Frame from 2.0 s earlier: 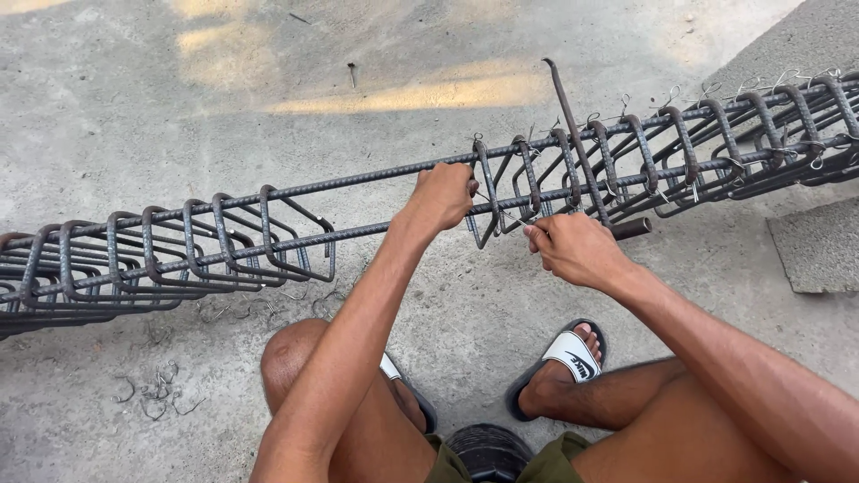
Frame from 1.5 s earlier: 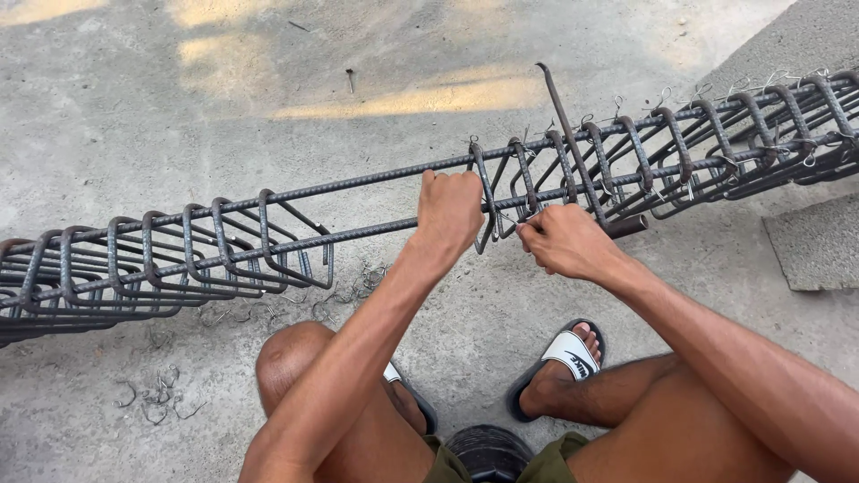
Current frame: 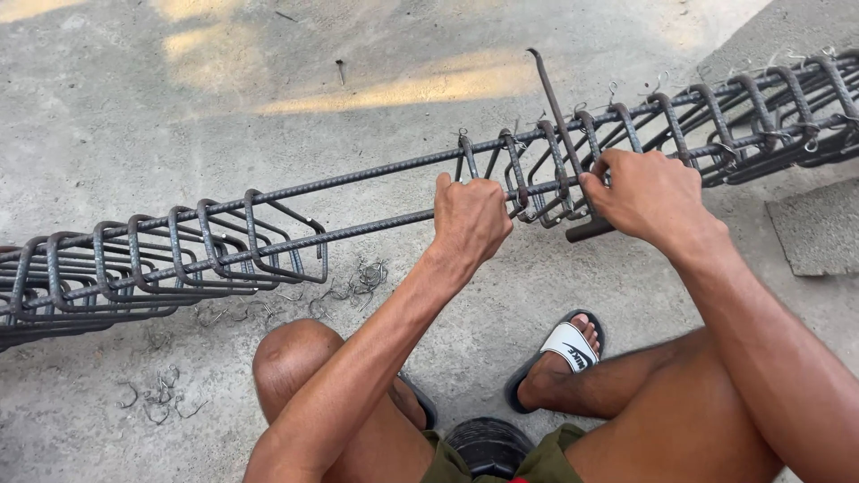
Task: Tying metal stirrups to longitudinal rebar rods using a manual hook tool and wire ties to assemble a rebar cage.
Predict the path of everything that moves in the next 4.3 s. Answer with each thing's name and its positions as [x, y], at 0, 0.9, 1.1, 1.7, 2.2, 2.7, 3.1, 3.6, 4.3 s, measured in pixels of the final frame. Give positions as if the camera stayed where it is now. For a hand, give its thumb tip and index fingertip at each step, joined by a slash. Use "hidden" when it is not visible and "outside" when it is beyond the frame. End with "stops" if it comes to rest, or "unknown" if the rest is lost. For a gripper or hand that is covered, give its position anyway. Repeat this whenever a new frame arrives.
metal hook tool: [565, 137] [572, 138] [579, 140] [661, 268] [586, 288] [575, 294] stops
left hand: [492, 197]/[483, 218] [506, 207]/[485, 200] [511, 197]/[486, 192] [518, 188]/[492, 190] [525, 191]/[494, 192] [522, 181]/[494, 187] [513, 189]/[483, 194] [499, 192]/[472, 201] [495, 186]/[486, 199]
right hand: [590, 178]/[610, 188] [594, 209]/[600, 174] [602, 198]/[610, 181] [706, 294]/[717, 273] [630, 324]/[665, 332] [602, 339]/[622, 314] [615, 348]/[624, 313] [613, 353]/[617, 327] [623, 343]/[602, 342]

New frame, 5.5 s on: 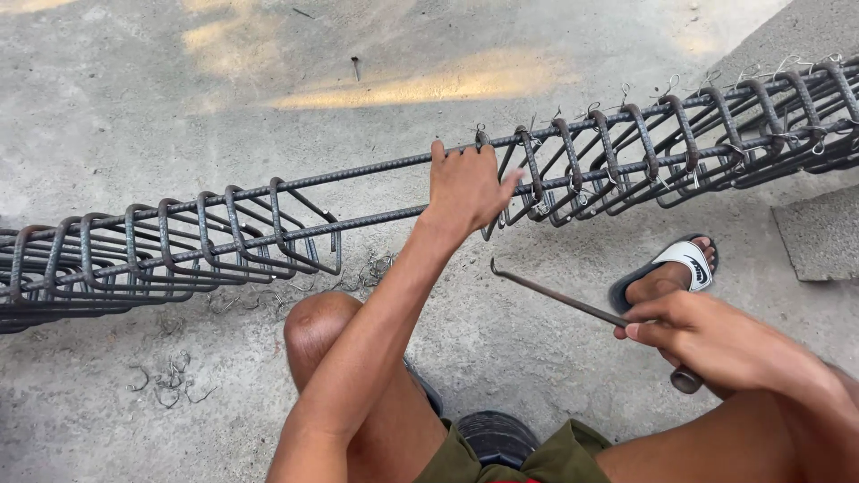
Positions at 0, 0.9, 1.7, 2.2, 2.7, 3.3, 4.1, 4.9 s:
metal hook tool: [585, 309] [567, 308] [575, 299] [578, 299] [580, 287] [600, 265] [600, 272] [596, 282]
left hand: [522, 169]/[484, 169] [506, 197]/[482, 195] [511, 178]/[487, 172] [500, 202]/[491, 183] [490, 191]/[488, 194] [489, 192]/[481, 181] [485, 181]/[494, 179] [524, 212]/[496, 169]
right hand: [639, 334]/[634, 349] [599, 317]/[622, 329] [609, 308]/[619, 320] [615, 311]/[623, 325] [626, 307]/[627, 306] [645, 291]/[637, 297] [655, 297]/[629, 318] [644, 307]/[633, 320]

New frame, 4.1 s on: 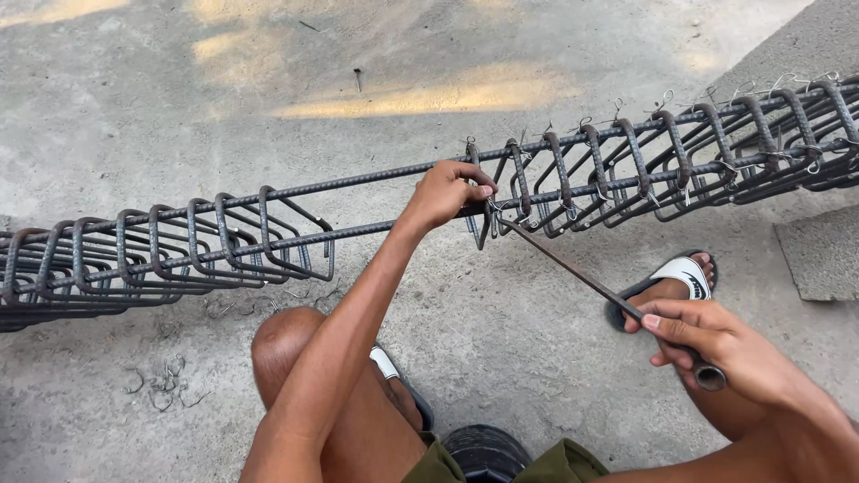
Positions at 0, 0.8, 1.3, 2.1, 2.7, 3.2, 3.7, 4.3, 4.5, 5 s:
metal hook tool: [600, 288] [596, 298] [598, 296] [478, 239] [492, 220] [476, 215] [527, 178] [521, 221] [524, 222] [509, 232]
left hand: [485, 193]/[494, 192] [524, 225]/[496, 182] [516, 215]/[500, 200] [412, 142]/[406, 147] [422, 161]/[420, 159] [427, 162]/[424, 162] [444, 168]/[440, 164] [490, 201]/[480, 190] [488, 207]/[478, 197] [480, 205]/[475, 201]
right hand: [656, 316]/[629, 337] [644, 327]/[634, 339] [645, 331]/[636, 331] [505, 294]/[497, 302] [504, 267]/[493, 274] [497, 262]/[485, 270] [535, 239]/[522, 245] [525, 274]/[520, 277] [526, 279]/[521, 282] [509, 284]/[504, 287]

